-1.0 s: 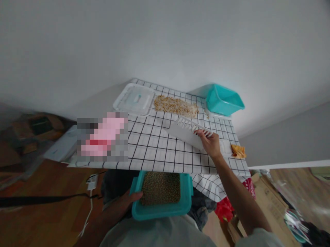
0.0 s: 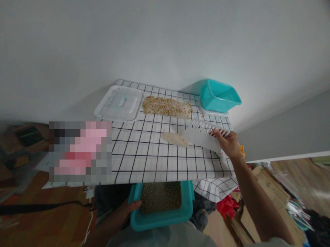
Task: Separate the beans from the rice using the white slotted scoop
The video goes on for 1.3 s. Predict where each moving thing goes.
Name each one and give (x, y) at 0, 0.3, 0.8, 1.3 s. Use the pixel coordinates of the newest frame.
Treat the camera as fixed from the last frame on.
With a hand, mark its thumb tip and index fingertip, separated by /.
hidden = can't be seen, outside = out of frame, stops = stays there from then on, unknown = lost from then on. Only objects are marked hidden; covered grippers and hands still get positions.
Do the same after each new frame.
white slotted scoop: (205, 135) (205, 139) (207, 143) (211, 147)
teal tub of beans: (162, 203) (168, 203) (171, 204) (173, 204)
left hand: (141, 198)/(149, 188) (148, 197)/(156, 188) (151, 199)/(159, 188) (154, 199)/(160, 188)
right hand: (214, 131)/(211, 134) (216, 135)/(213, 138) (217, 141)/(214, 142) (221, 146)/(217, 148)

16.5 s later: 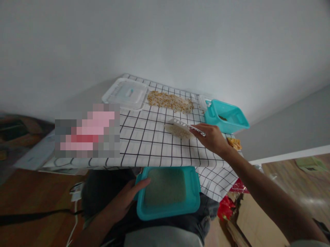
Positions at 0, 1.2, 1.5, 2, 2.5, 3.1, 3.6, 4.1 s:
white slotted scoop: (187, 128) (184, 137) (181, 138) (181, 127) (172, 135) (171, 152) (167, 155) (168, 130)
teal tub of rice: (168, 191) (171, 188) (172, 186) (171, 184) stops
small pile of white rice: (178, 131) (175, 137) (174, 140) (173, 143) (174, 150) (160, 141) (160, 138) (167, 150)
left hand: (151, 177)/(156, 176) (155, 176)/(159, 174) (155, 172)/(158, 170) (155, 169)/(157, 168) (155, 169)/(157, 166) stops
right hand: (193, 131)/(188, 128) (188, 145)/(187, 145) (185, 147)/(184, 149) (186, 135)/(185, 134) (183, 144)/(177, 138) (183, 167)/(176, 157) (177, 175)/(172, 162) (180, 136)/(173, 130)

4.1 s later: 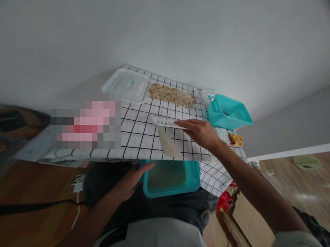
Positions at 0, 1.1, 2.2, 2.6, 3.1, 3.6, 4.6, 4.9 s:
white slotted scoop: (170, 123) (167, 160) (164, 151) (186, 167) (186, 170) (187, 164) (175, 152) (172, 152)
teal tub of rice: (171, 177) (166, 180) (161, 179) stops
small pile of white rice: (169, 144) hidden hidden (157, 151) (158, 151) (158, 151) (154, 148) (150, 146)
left hand: (155, 162)/(157, 160) (153, 163)/(155, 159) (142, 167)/(145, 162) (143, 165)/(148, 163) stops
right hand: (183, 130)/(176, 124) (183, 180)/(174, 165) (180, 163)/(171, 153) (206, 178)/(195, 169) (205, 182)/(193, 172) (205, 179)/(194, 168) (190, 166)/(181, 156) (187, 167)/(178, 157)

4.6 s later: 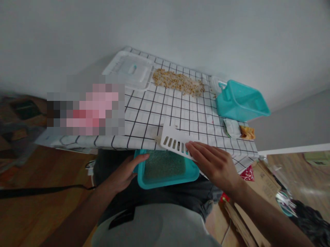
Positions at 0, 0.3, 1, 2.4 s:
white slotted scoop: (180, 143) (177, 143) (162, 137) (310, 184)
teal tub of rice: (167, 168) (167, 168) (168, 167) (184, 215)
left hand: (149, 155)/(154, 152) (149, 155)/(154, 153) (149, 154)/(154, 152) (154, 192)/(160, 187)
right hand: (196, 159)/(187, 148) (193, 159)/(184, 148) (181, 151)/(171, 142) outside/(324, 192)

